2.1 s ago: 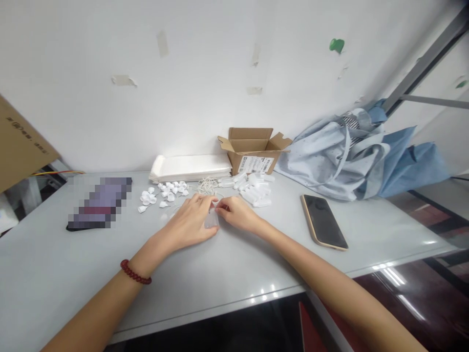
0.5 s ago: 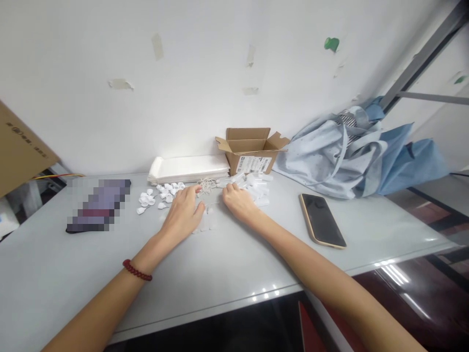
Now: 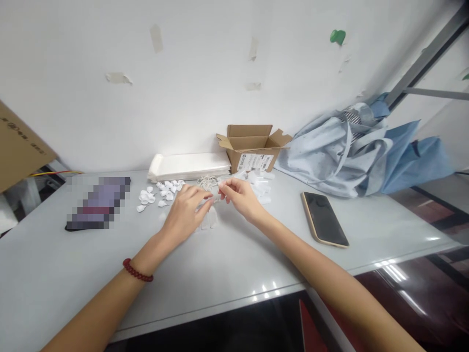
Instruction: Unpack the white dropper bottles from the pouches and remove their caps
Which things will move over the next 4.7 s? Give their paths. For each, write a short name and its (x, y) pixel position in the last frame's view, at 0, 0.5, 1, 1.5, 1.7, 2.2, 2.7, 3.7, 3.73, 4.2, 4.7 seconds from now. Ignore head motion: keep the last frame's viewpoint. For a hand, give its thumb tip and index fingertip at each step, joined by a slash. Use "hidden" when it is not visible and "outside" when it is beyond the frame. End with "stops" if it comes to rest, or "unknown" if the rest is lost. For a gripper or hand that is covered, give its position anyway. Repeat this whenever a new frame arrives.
translucent dropper bottle: hidden hidden hidden (257, 202) (254, 207) (216, 196) (215, 196) (214, 195) stops
left hand: (212, 201)/(214, 198) (216, 203)/(216, 202) (214, 202)/(215, 202) (213, 200)/(214, 197) (215, 200)/(215, 197) (212, 191)/(213, 189) (214, 194)/(214, 192) (212, 196)/(211, 201) (212, 197)/(211, 201) (211, 193)/(211, 194) (211, 199)/(211, 184)
right hand: (220, 185)/(220, 191) (218, 183)/(220, 190) (247, 188)/(246, 189) (267, 205)/(261, 202) (261, 211)/(260, 208) (221, 202)/(222, 198) (220, 203)/(219, 202) (215, 202)/(209, 189) (215, 203)/(210, 190) (214, 204)/(212, 194) (216, 200)/(217, 191)

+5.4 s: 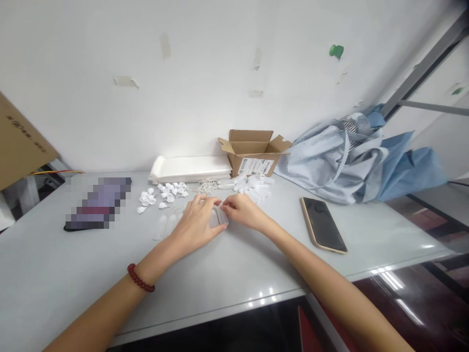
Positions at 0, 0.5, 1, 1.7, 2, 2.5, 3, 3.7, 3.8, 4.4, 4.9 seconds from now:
translucent dropper bottle: hidden hidden hidden hidden hidden hidden (237, 181) (216, 194) (212, 194) (214, 196) (215, 197)
left hand: (224, 225)/(221, 205) (224, 227)/(224, 207) (208, 199)/(210, 198) (197, 201)/(204, 197) (197, 202)/(205, 200) (197, 193)/(209, 183) (201, 190)/(201, 186) (207, 189)/(205, 188) (207, 189)/(205, 188) (211, 192)/(210, 193) (215, 196)/(213, 195)
right hand: (224, 208)/(225, 217) (226, 212)/(224, 218) (232, 198)/(232, 205) (250, 187)/(239, 186) (247, 188)/(236, 186) (244, 188)/(236, 186) (245, 186)/(233, 180) (222, 192)/(222, 187) (219, 196)/(219, 191) (218, 201)/(218, 193) (218, 201)/(214, 191)

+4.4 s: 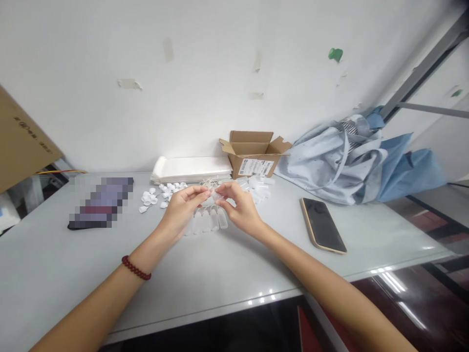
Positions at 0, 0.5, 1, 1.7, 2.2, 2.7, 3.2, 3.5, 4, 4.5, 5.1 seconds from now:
translucent dropper bottle: (215, 196) (216, 197) (210, 202) (220, 198) (222, 198) (228, 209) (229, 215) stops
left hand: (212, 192)/(211, 193) (215, 196)/(214, 195) (213, 193)/(211, 197) (223, 206)/(217, 186) (223, 207)/(218, 185) (228, 219)/(228, 199) (230, 225)/(229, 209) (231, 227)/(229, 210) (206, 197)/(212, 196) (210, 204)/(215, 206) (203, 189)/(213, 184)
right hand: (218, 201)/(219, 193) (219, 201)/(215, 191) (214, 205)/(212, 196) (221, 194)/(215, 195) (221, 197)/(228, 191) (224, 205)/(231, 204) (231, 209)/(232, 215) (231, 209)/(232, 217) (242, 189)/(237, 191) (241, 193)/(236, 189) (244, 192)/(236, 187)

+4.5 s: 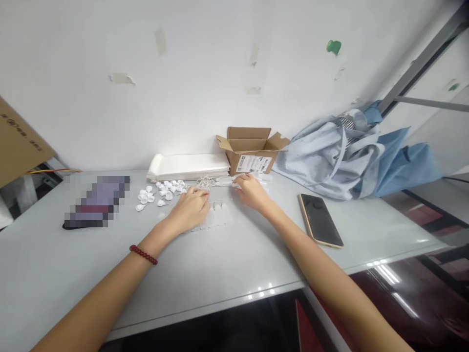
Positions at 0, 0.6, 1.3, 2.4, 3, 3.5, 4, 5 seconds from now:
translucent dropper bottle: hidden (234, 182) (225, 183) (219, 185) (220, 185) (217, 192) (218, 193) (221, 199)
thin white stick: hidden (208, 178) (216, 184) (215, 186) (214, 189) (212, 188) hidden hidden
left hand: (207, 202)/(212, 204) (200, 186)/(210, 181) (204, 192)/(216, 189) (200, 191)/(214, 189) (216, 197)/(218, 192) (222, 199)/(220, 200) (222, 200)/(220, 199) (224, 209)/(222, 190)
right hand: (238, 190)/(233, 186) (242, 189)/(234, 184) (230, 184)/(224, 178) (226, 186)/(221, 180) (222, 186)/(221, 181) (219, 188)/(220, 183) (221, 184)/(220, 186) (221, 194)/(216, 196)

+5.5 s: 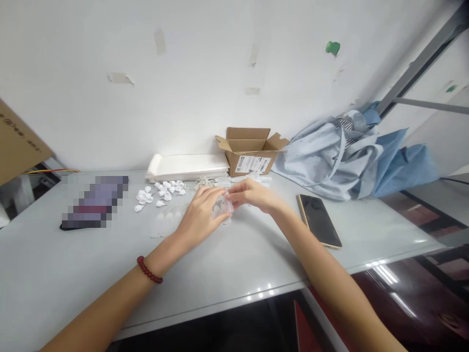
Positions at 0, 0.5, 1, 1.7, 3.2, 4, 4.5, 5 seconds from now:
translucent dropper bottle: hidden hidden hidden (241, 196) (213, 191) (211, 195) (214, 197) (210, 201)
thin white stick: hidden hidden hidden (185, 187) (206, 187) (205, 187) hidden hidden
left hand: (229, 213)/(229, 194) (233, 219)/(233, 205) (232, 220)/(235, 209) (181, 193)/(189, 190) (206, 192)/(207, 186) (209, 192)/(210, 194) (213, 195)/(214, 195) (214, 195)/(213, 194)
right hand: (226, 199)/(225, 203) (235, 208)/(234, 210) (236, 212)/(233, 212) (247, 200)/(245, 197) (214, 196)/(213, 190) (213, 199)/(209, 194) (210, 201)/(215, 193) (209, 206)/(212, 193)

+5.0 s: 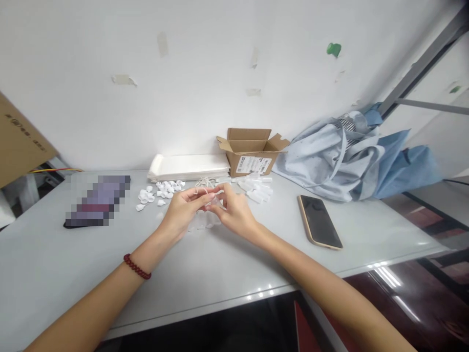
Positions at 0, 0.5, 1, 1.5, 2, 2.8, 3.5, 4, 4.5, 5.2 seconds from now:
translucent dropper bottle: (210, 200) (211, 196) (215, 200) (181, 241) (153, 265) stops
translucent dropper bottle: hidden hidden hidden hidden hidden hidden (224, 187) (205, 195) (207, 194) (210, 198)
thin white stick: hidden hidden hidden hidden hidden hidden (193, 180) (191, 179) (194, 179) (208, 186)
left hand: (215, 195)/(214, 194) (212, 195)/(209, 185) (216, 209)/(219, 192) (179, 254)/(186, 228) (149, 277)/(158, 250) (200, 195)/(211, 198) (190, 183)/(195, 182) (201, 191)/(199, 188) (200, 190)/(204, 188) (207, 196)/(211, 194)
right hand: (210, 206)/(212, 193) (209, 202)/(210, 189) (214, 193)/(215, 191) (190, 241)/(183, 235) (171, 292)/(159, 266) (231, 188)/(221, 184) (231, 191)/(225, 187) (213, 199)/(214, 191) (212, 201)/(212, 190) (210, 202)/(208, 193)

